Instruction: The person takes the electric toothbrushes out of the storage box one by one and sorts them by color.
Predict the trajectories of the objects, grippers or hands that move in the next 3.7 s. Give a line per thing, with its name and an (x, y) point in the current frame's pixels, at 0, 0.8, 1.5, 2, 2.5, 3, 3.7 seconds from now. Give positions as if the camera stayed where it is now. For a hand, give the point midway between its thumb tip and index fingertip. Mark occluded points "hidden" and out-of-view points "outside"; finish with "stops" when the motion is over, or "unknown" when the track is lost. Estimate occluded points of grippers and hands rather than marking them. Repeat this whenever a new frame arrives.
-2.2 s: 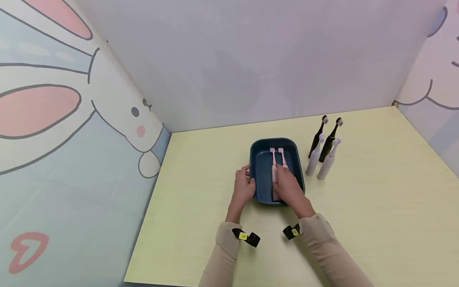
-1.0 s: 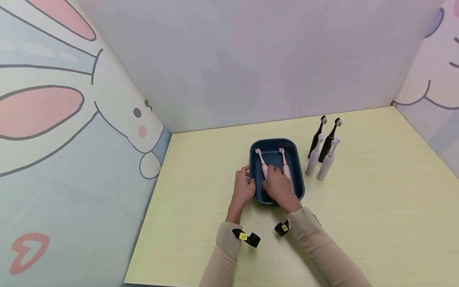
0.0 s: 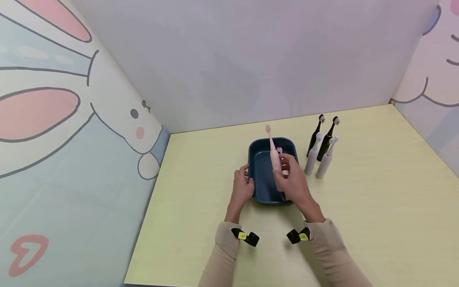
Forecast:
pink electric toothbrush: (275, 159) (300, 158) (317, 165) (313, 171) stops
right hand: (278, 163) (303, 162) (320, 171) (317, 174) (316, 176) (318, 178) (298, 185)

